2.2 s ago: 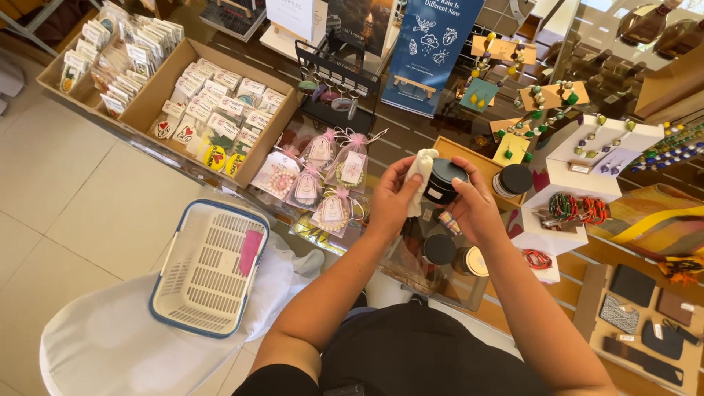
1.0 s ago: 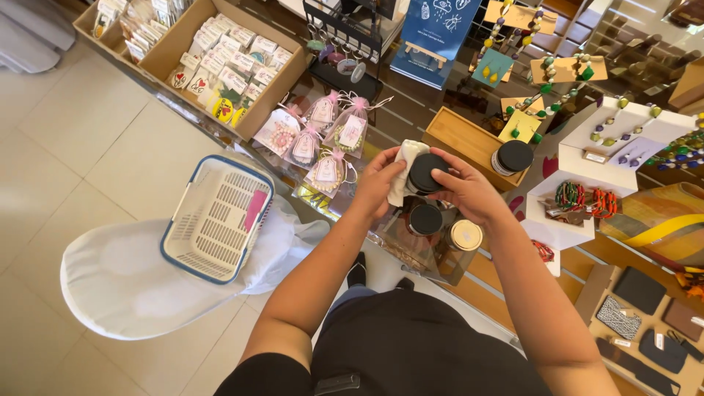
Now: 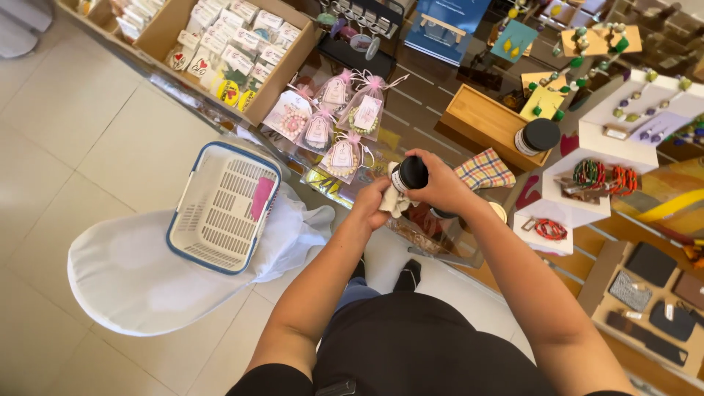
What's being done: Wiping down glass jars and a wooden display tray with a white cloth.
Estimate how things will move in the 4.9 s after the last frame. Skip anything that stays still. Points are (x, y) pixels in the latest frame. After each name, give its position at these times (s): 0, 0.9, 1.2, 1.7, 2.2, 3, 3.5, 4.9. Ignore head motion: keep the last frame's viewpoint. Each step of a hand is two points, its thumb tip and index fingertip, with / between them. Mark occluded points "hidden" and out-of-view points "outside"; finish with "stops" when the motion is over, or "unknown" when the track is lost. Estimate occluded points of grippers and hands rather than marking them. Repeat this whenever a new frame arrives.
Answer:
white cloth: (393, 196) (390, 169) (403, 165) (415, 170) (472, 137) (540, 129) (491, 128) (399, 141)
glass jar with black lid: (409, 175) (418, 191) (413, 199) stops
glass jar with black lid: (537, 137) (537, 137) (537, 137) (537, 137) (537, 137) (517, 156) (480, 154) (419, 155)
left hand: (388, 179)/(393, 175) (388, 161)/(388, 151) (401, 169)/(402, 157) (411, 176)/(414, 166) (469, 145)/(473, 128) (537, 152)/(553, 137) (484, 147)/(496, 132) (394, 139)/(396, 125)
right hand: (405, 196)/(407, 154) (412, 213)/(420, 165) (428, 219)/(431, 179) (424, 224)/(435, 186) (530, 148)/(583, 115) (498, 160)/(524, 125) (463, 156)/(480, 135) (399, 181)/(413, 126)

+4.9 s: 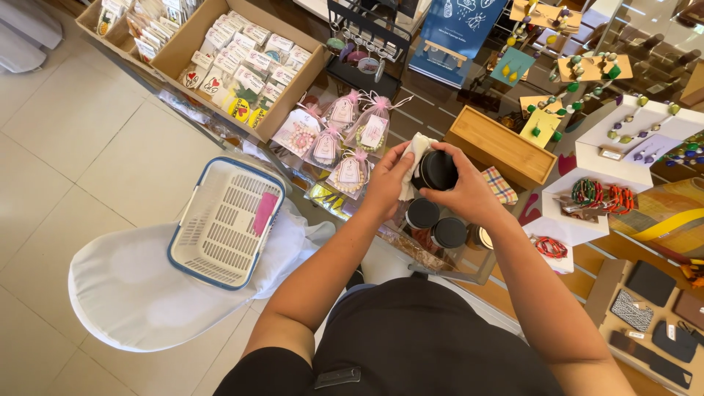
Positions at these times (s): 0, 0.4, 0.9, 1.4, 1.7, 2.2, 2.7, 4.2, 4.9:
white cloth: (415, 157) (408, 184) (374, 171) (381, 176) (381, 171) (388, 155) (454, 166) (482, 172) (481, 158)
glass jar with black lid: (436, 172) (432, 177) (395, 181) (390, 187) (390, 187) (393, 194) stops
plaid fabric pouch: (498, 186) (498, 186) (498, 186) (498, 186) (498, 186) (498, 186) (478, 186) (503, 196) (503, 196)
left hand: (411, 156)/(412, 143) (409, 162)/(416, 158) (370, 168)/(369, 157) (376, 180)/(381, 168) (374, 176)/(381, 164) (380, 155)/(391, 143) (441, 173)/(457, 162) (464, 175)/(480, 166) (475, 167)/(481, 149)
right hand: (416, 196)/(430, 144) (431, 200)/(427, 150) (390, 198)/(396, 160) (380, 198)/(398, 177) (379, 200)/(401, 176) (420, 184)/(440, 159) (484, 204)/(480, 184) (546, 179)/(564, 165) (541, 188)/(569, 155)

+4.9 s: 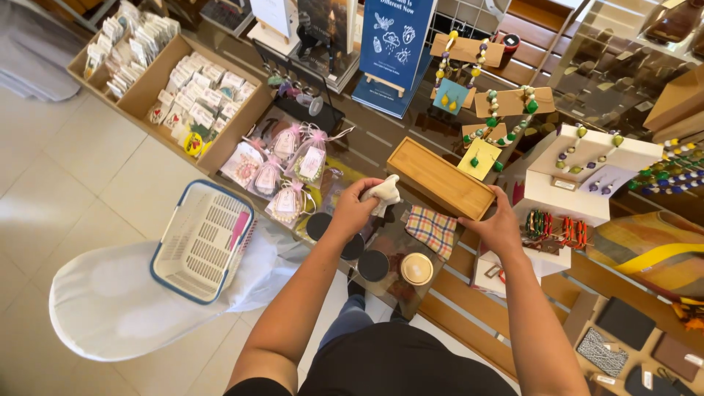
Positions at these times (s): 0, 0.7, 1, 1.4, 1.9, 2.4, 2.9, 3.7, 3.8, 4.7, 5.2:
white cloth: (384, 192) (333, 241) (271, 273) outside outside outside outside outside (179, 373) (200, 320) (224, 338)
wooden display tray: (441, 178) (422, 226) (368, 282) (324, 336) (326, 371) (318, 382) (335, 358) (333, 339) (330, 336) (307, 343) (349, 316)
left hand: (378, 202)/(384, 184) (326, 251)/(329, 237) (262, 289)/(265, 277) (252, 390)/(258, 394) outside outside outside outside (172, 379)/(176, 385) (196, 319)/(217, 299) (227, 346)/(232, 315)
right hand: (456, 221)/(489, 186) (434, 291)/(481, 250) (372, 351)/(411, 319) outside/(361, 390) outside outside outside outside/(371, 375) outside/(369, 375) outside/(346, 383) outside/(404, 357)

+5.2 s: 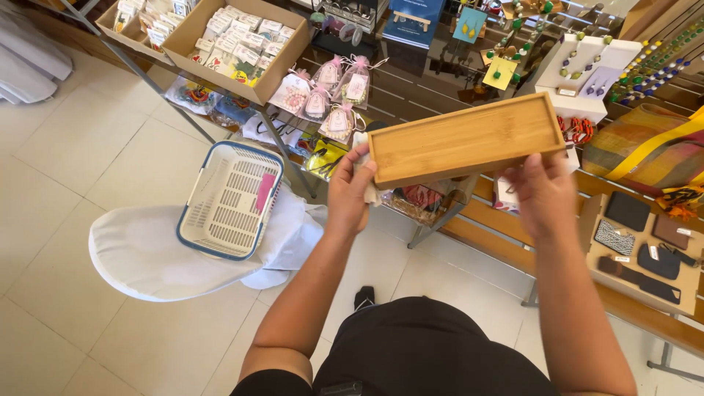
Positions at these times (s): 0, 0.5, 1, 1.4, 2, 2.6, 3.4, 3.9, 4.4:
white cloth: (364, 165) (474, 160) (539, 160) (569, 169) (469, 59) (410, 59) (445, 29) (478, 31) (435, 57)
wooden display tray: (465, 141) (549, 175) (556, 171) (519, 162) (493, 151) (457, 98) (501, 61) (482, 90) (489, 88)
left hand: (372, 167)/(368, 147) (489, 182)/(483, 161) (533, 180)/(549, 183) (552, 191)/(570, 189) (465, 78)/(467, 75) (404, 76)/(409, 69) (456, 48)/(442, 32) (461, 54)/(479, 43) (418, 76)/(438, 65)
right hand: (536, 156)/(534, 137) (541, 189)/(523, 177) (576, 188)/(550, 180) (564, 184)/(540, 189) (529, 157)/(516, 143) (498, 65)/(505, 49) (513, 63)/(493, 67) (495, 98)/(486, 99) (502, 90)/(492, 95)

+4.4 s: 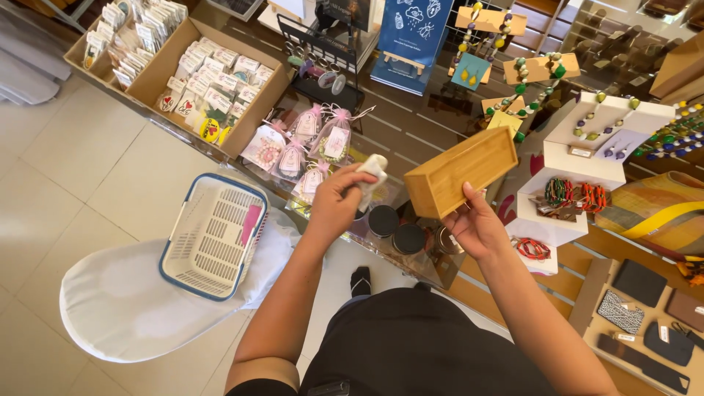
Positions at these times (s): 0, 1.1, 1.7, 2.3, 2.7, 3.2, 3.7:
white cloth: (372, 176) (375, 187) (399, 132) (438, 170) (439, 212) (401, 227) (389, 227)
wooden display tray: (462, 172) (462, 166) (475, 157) stops
plaid fabric pouch: (462, 199) (462, 199) (462, 199) (462, 199) (462, 199) (440, 191) (433, 175)
left hand: (355, 192)/(376, 183) (392, 158)/(387, 157) (418, 135)/(403, 132) (425, 181)/(444, 166) (419, 214)/(440, 209) (393, 241)/(400, 241) (379, 209)/(387, 207)
right hand: (470, 187)/(460, 188) (494, 178)/(486, 176) (523, 168)/(524, 172) (520, 172)/(520, 180) (512, 180)/(528, 175) (439, 207)/(447, 194) (427, 192)/(439, 183)

